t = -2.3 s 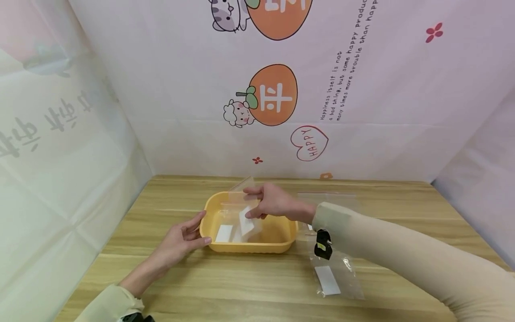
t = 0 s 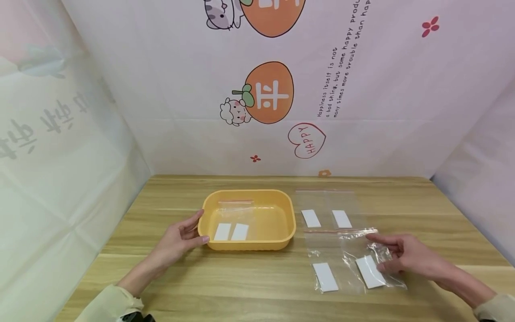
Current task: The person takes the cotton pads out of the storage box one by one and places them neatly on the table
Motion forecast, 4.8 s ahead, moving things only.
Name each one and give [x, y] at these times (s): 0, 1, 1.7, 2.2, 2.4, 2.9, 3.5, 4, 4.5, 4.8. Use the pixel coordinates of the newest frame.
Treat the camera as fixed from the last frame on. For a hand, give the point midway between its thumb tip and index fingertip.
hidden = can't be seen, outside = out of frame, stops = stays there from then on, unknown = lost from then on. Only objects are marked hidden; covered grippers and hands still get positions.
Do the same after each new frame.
right hand: [377, 250] [381, 256] [336, 234] [275, 218] [264, 218] [254, 218] [248, 221] [246, 224] [237, 213] [235, 215]

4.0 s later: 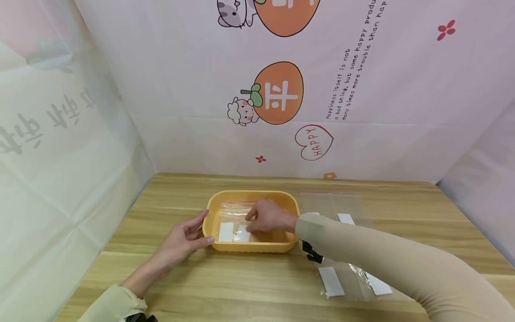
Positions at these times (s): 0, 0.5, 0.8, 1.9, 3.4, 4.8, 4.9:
clear zip bag with white cotton pad: [232, 223] [231, 221] [231, 223] [287, 201] [386, 216] stops
right hand: [251, 225] [242, 214] [241, 216] [291, 189] [391, 205] [390, 208] [380, 205]

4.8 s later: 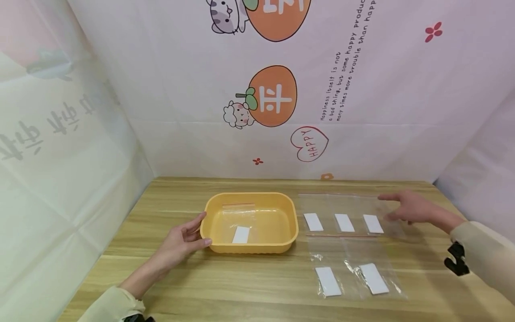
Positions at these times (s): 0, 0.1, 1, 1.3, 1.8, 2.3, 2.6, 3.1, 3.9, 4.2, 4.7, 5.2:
clear zip bag with white cotton pad: [245, 225] [245, 225] [245, 225] [245, 225] [242, 224] [239, 225] [236, 222] [231, 224] [258, 213] [281, 213] [342, 227] [398, 251]
right hand: [385, 208] [376, 204] [263, 216] [257, 222] [255, 226] [254, 223] [250, 215] [239, 219] [264, 201] [286, 201] [350, 214] [410, 237]

